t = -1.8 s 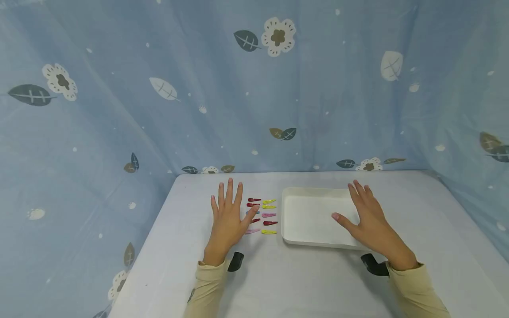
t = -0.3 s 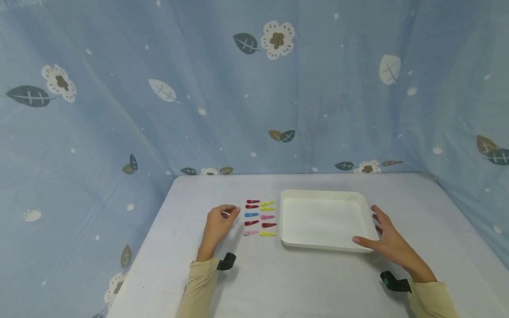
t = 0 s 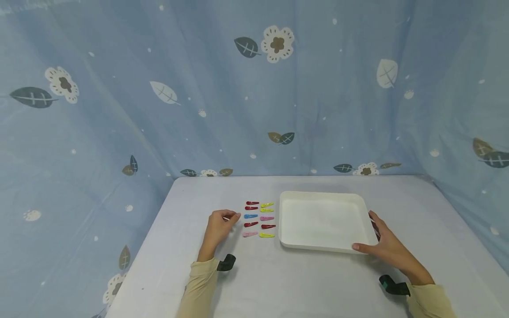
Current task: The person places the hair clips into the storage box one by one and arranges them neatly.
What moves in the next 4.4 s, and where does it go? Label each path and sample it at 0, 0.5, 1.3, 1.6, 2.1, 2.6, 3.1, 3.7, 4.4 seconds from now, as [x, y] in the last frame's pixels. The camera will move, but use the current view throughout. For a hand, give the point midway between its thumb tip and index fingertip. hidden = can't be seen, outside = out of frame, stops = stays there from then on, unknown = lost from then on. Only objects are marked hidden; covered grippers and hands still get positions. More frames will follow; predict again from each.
dark red hair clip: [251, 224] [251, 224] [252, 224] [252, 224] [251, 223] [252, 223] [254, 222] [261, 220] [270, 218]
left hand: [236, 218] [239, 224] [243, 229] [243, 229] [243, 227] [242, 225] [245, 223] [253, 223] [262, 221]

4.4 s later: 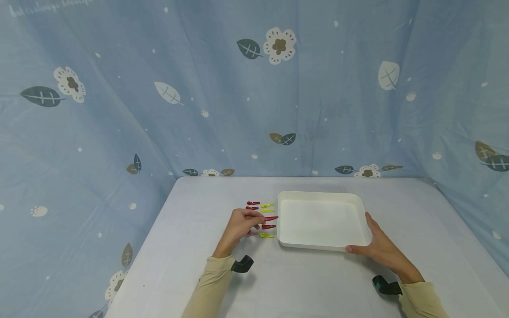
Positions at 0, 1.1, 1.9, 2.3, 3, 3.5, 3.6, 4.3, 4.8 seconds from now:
dark red hair clip: [270, 218] [285, 220] [292, 227] [295, 228] [294, 233] [295, 235] stops
left hand: [263, 220] [278, 223] [286, 228] [288, 230] [287, 234] [287, 237] [287, 238] [287, 240] [282, 227]

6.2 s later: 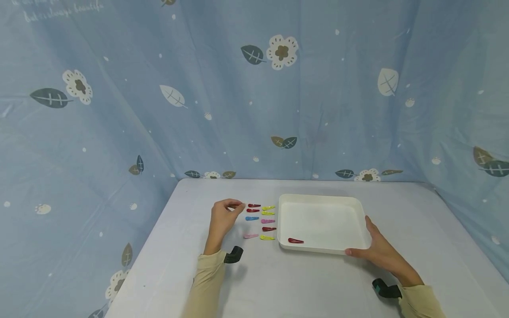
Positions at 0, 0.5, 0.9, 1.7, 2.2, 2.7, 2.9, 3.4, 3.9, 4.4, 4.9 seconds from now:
blue hair clip: [252, 218] [252, 218] [252, 218] [252, 218] [252, 218] [252, 217] [252, 217] [254, 217] [256, 216] [260, 215] [264, 215]
left hand: [241, 206] [239, 209] [240, 214] [244, 219] [245, 222] [244, 221] [244, 220] [246, 218] [248, 218] [252, 217] [256, 216]

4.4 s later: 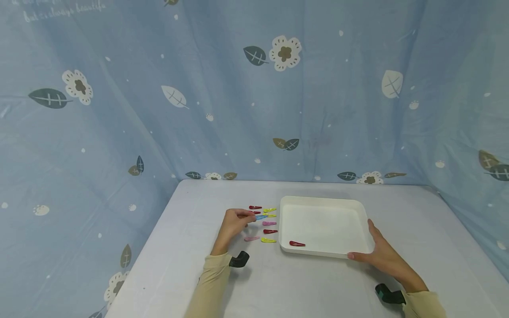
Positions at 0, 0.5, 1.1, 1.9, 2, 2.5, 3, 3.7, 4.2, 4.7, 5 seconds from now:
blue hair clip: [261, 217] [266, 217] [274, 218] [285, 222] [287, 223] [294, 228] [296, 231] [297, 235] stops
left hand: [253, 219] [257, 219] [266, 219] [278, 223] [279, 224] [286, 229] [289, 232] [291, 235] stops

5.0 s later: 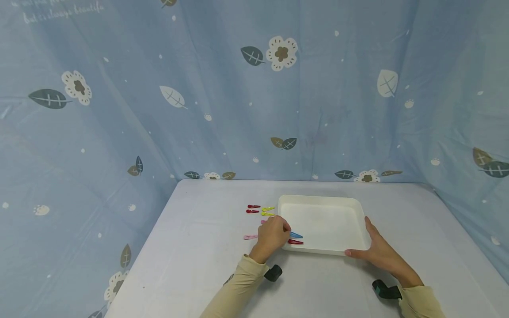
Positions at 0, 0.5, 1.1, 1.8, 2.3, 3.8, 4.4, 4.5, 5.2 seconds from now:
left hand: [288, 234] [288, 235] [286, 229] [260, 214] [241, 217] [241, 239] stops

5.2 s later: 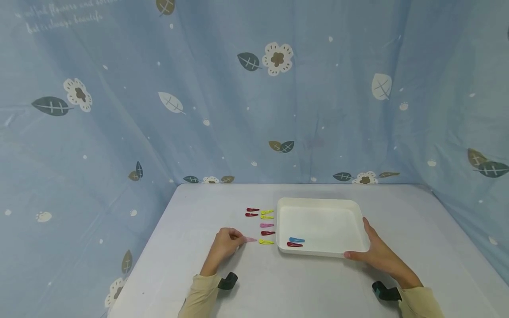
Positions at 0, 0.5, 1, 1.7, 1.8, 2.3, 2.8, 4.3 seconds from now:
light pink hair clip: [251, 239] [250, 238] [255, 230] [266, 222] [268, 221] [275, 219] [283, 218] [294, 226]
left hand: [243, 242] [242, 240] [247, 233] [259, 224] [260, 224] [267, 221] [276, 221] [288, 229]

